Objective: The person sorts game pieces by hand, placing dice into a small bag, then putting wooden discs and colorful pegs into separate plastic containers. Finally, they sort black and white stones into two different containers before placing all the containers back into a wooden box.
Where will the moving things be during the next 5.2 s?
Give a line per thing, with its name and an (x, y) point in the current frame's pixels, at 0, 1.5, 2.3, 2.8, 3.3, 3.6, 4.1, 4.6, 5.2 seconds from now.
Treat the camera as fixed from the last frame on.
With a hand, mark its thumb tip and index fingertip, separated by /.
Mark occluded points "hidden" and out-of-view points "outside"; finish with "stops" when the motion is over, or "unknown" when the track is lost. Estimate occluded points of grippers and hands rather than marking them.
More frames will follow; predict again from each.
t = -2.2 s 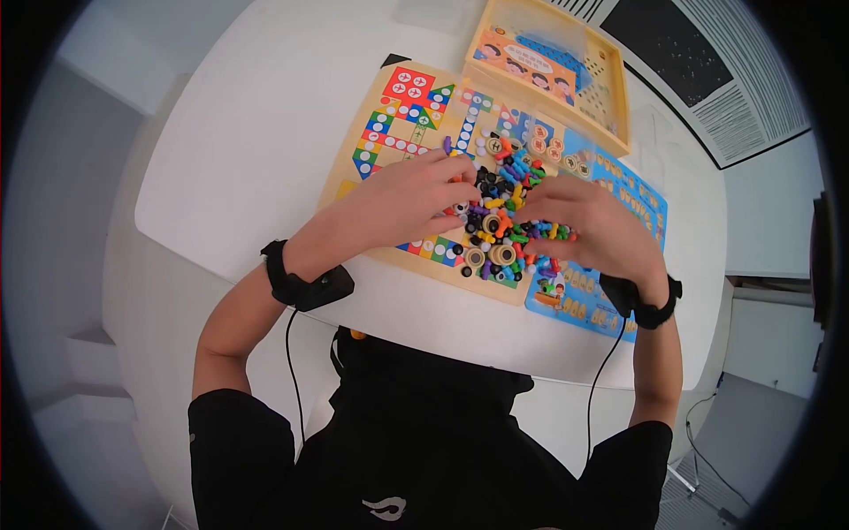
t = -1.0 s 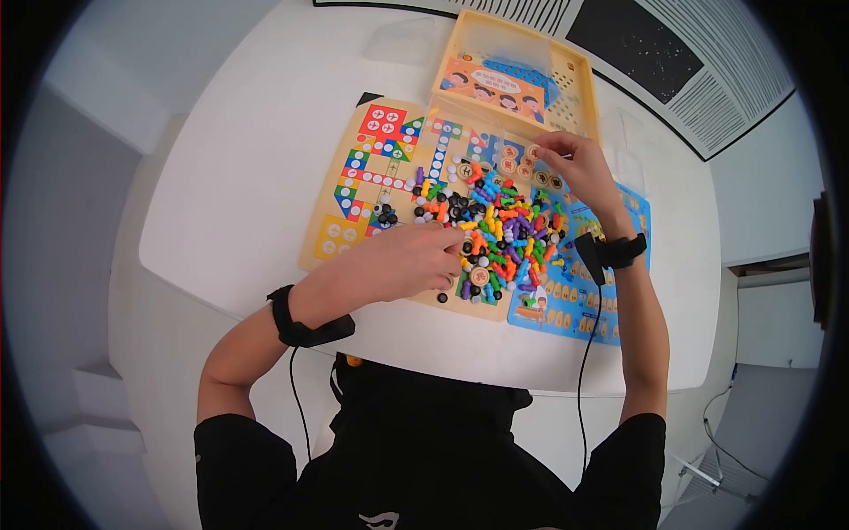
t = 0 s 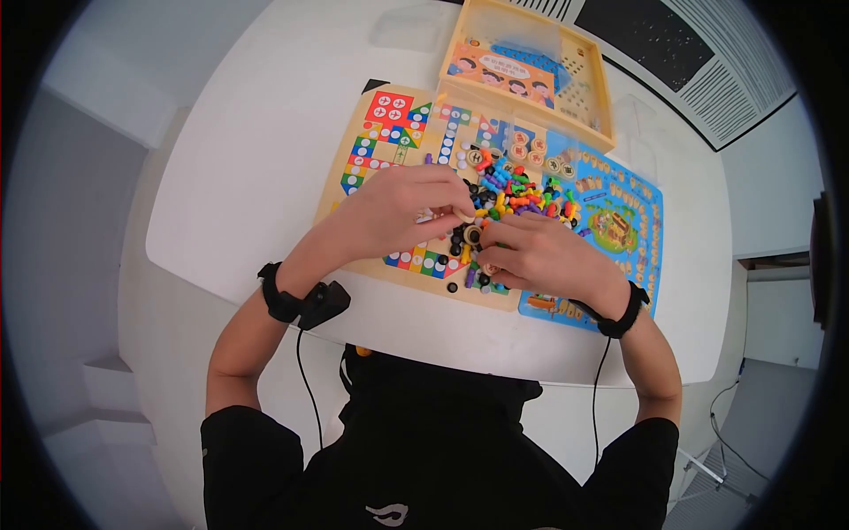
wooden disc with red character: (488, 266) (523, 133) hidden hidden hidden hidden hidden hidden hidden
round wooden chess disc: (464, 216) (470, 186) (556, 123) (550, 129) hidden hidden hidden hidden hidden
round wooden chess disc: hidden (511, 187) (514, 187) (510, 161) (539, 144) (542, 113) (522, 123) hidden hidden
left hand: (454, 225)/(464, 212) (461, 196)/(470, 184) (525, 199)/(526, 171) (510, 173)/(519, 161) (528, 161)/(532, 154) (509, 133)/(510, 124) (434, 120)/(436, 110) (439, 142)/(443, 130) (440, 221)/(445, 201)
right hand: (499, 274)/(490, 258) (527, 133)/(522, 121) (556, 124)/(557, 119) (551, 132)/(550, 124) (539, 152)/(529, 148) (544, 116)/(548, 109) (532, 128)/(532, 120) (547, 132)/(545, 125) (479, 248)/(468, 225)

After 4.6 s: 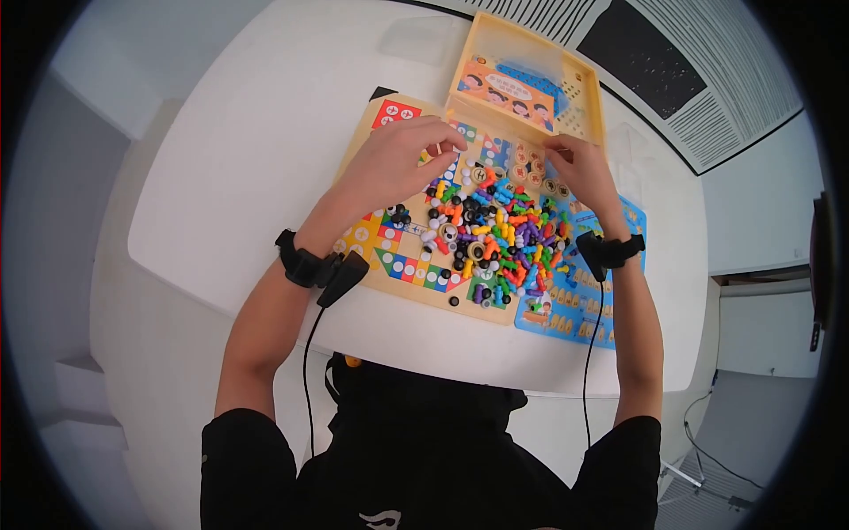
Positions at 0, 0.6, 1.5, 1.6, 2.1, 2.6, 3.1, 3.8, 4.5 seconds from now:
round wooden chess disc: (476, 250) (477, 251) (535, 201) (557, 176) (554, 164) hidden hidden hidden hidden
wooden disc with red character: hidden hidden hidden hidden (451, 219) (452, 217) (506, 153) (530, 141) hidden
left hand: (453, 157)/(457, 146) (445, 236)/(451, 215) (455, 225)/(453, 214) (457, 221)/(456, 210) (445, 226)/(442, 208) (454, 231)/(452, 217) (498, 162)/(499, 153) (528, 148)/(530, 140) (468, 224)/(483, 210)
right hand: (548, 154)/(545, 147) (484, 263)/(474, 241) (543, 202)/(537, 190) (562, 183)/(557, 176) (562, 170)/(557, 160) (489, 257)/(482, 239) (584, 158)/(581, 154) (550, 164)/(543, 159) (551, 224)/(544, 209)

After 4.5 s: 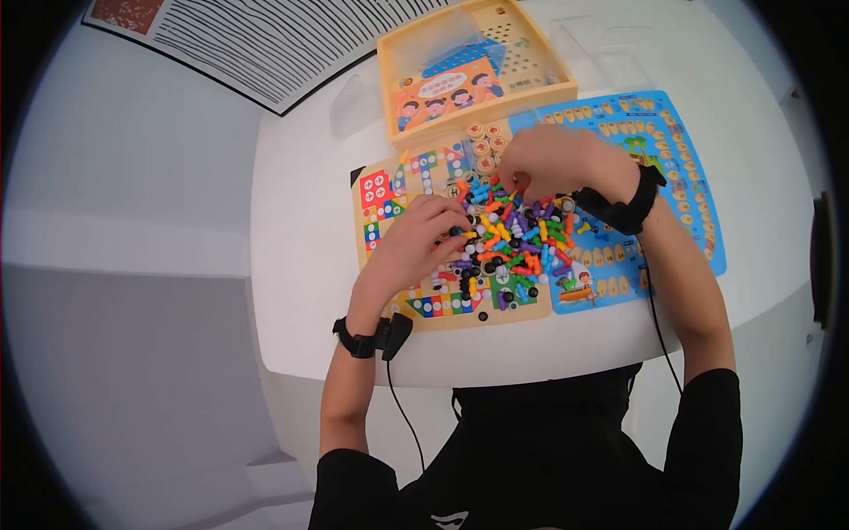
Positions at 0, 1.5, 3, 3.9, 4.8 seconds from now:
round wooden chess disc: (566, 204) (566, 204) (566, 204) (565, 170) (561, 120)
left hand: (459, 245)/(463, 226) (526, 206)/(523, 187) (516, 135)/(510, 122) (444, 222)/(443, 213) (431, 250)/(425, 225)
right hand: (538, 193)/(523, 184) (533, 124)/(533, 122) (579, 210)/(570, 210) (583, 177)/(570, 168) (572, 128)/(559, 116)

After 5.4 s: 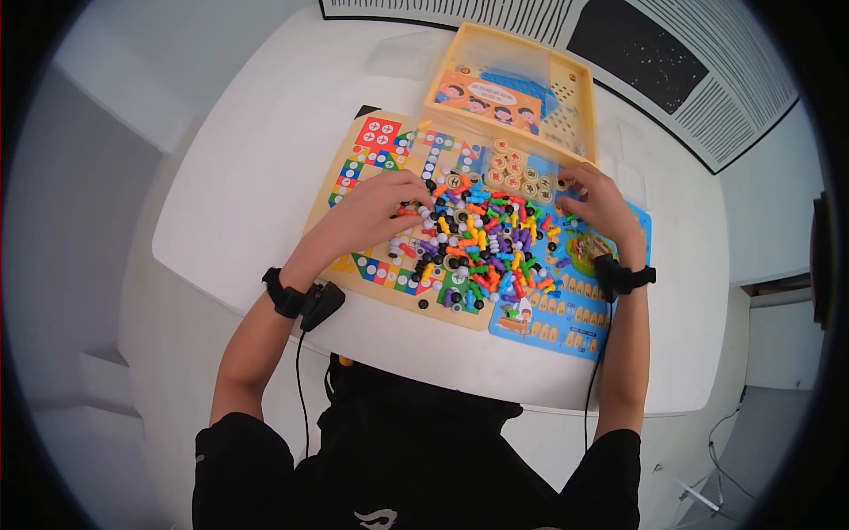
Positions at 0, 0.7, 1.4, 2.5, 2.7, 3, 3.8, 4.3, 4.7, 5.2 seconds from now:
clear plastic container: (512, 170) (512, 170) (512, 170) (499, 157) (500, 154) (499, 156) (505, 165) stops
wooden disc with black character: (452, 180) hidden hidden hidden hidden hidden hidden (455, 204) (464, 212) (464, 213)
round wooden chess disc: hidden hidden hidden hidden hidden hidden (479, 200) (489, 196) (527, 200) (550, 168)
left hand: (423, 218)/(428, 204) (441, 188)/(448, 181) (452, 195)/(449, 187) (447, 198)/(451, 186) (448, 191)/(459, 168) (453, 190)/(463, 173) (443, 212)/(467, 195) (439, 207)/(460, 194) (452, 213)/(458, 204) (458, 219)/(466, 207)
right hand: (565, 193)/(563, 175) (549, 175)/(545, 168) (490, 187)/(483, 178) (500, 197)/(479, 181) (501, 208)/(479, 193) (496, 197)/(480, 185) (503, 219)/(491, 203) (517, 222)/(500, 207) (529, 205)/(528, 195) (551, 166)/(549, 159)

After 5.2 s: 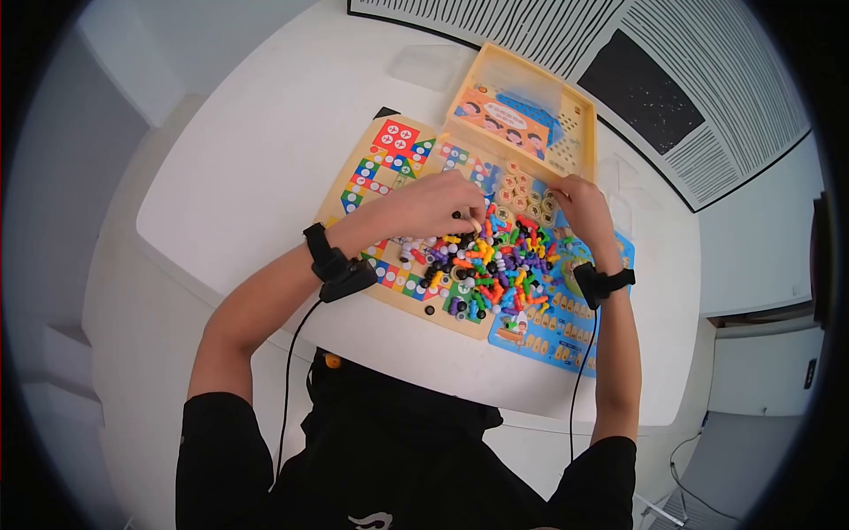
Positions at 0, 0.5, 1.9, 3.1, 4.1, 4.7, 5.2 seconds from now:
wooden disc with black character: (476, 227) (518, 204) hidden hidden hidden hidden hidden
wooden disc with red character: hidden hidden hidden (493, 221) (527, 176) hidden hidden
left hand: (471, 231)/(478, 221) (512, 217)/(513, 195) (454, 234)/(461, 229) (483, 224)/(487, 216) (450, 289)/(458, 277) (431, 279)/(449, 261) (447, 280)/(461, 268)
right hand: (555, 191)/(553, 185) (527, 201)/(523, 194) (513, 222)/(508, 210) (520, 215)/(519, 211) (530, 176)/(533, 169) (525, 309)/(521, 288) (520, 328)/(516, 319)

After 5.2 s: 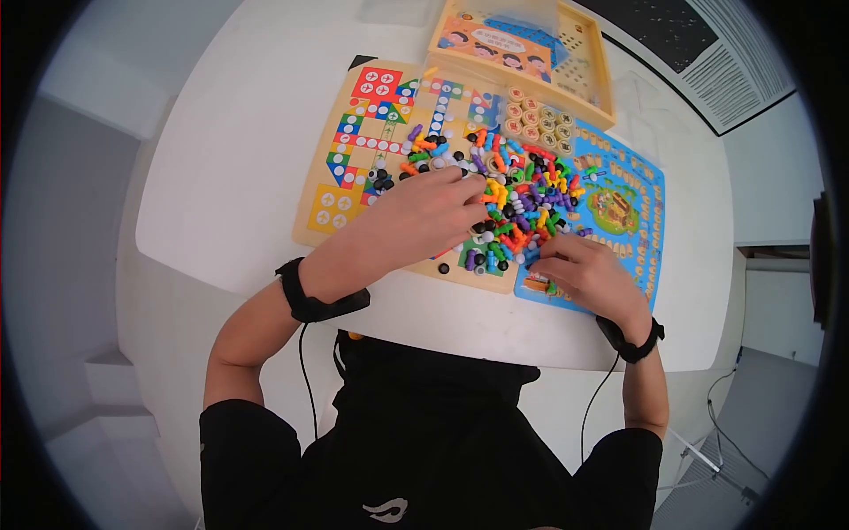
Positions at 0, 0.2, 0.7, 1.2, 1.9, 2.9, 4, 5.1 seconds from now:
round wooden chess disc: hidden hidden (492, 191) (492, 176) (512, 105) (516, 119) (525, 128) hidden
left hand: (459, 232)/(473, 217) (467, 233)/(473, 219) (492, 204)/(485, 192) (487, 182)/(484, 174) (517, 103)/(507, 98) (515, 131)/(518, 119) (525, 141)/(538, 120) (458, 179)/(469, 162)
right hand: (548, 277)/(542, 268) (565, 258)/(559, 248) (551, 228)/(547, 207) (545, 220)/(538, 192) (575, 170)/(572, 140) (587, 123)/(584, 112) (588, 152)/(581, 143) (559, 197)/(550, 184)

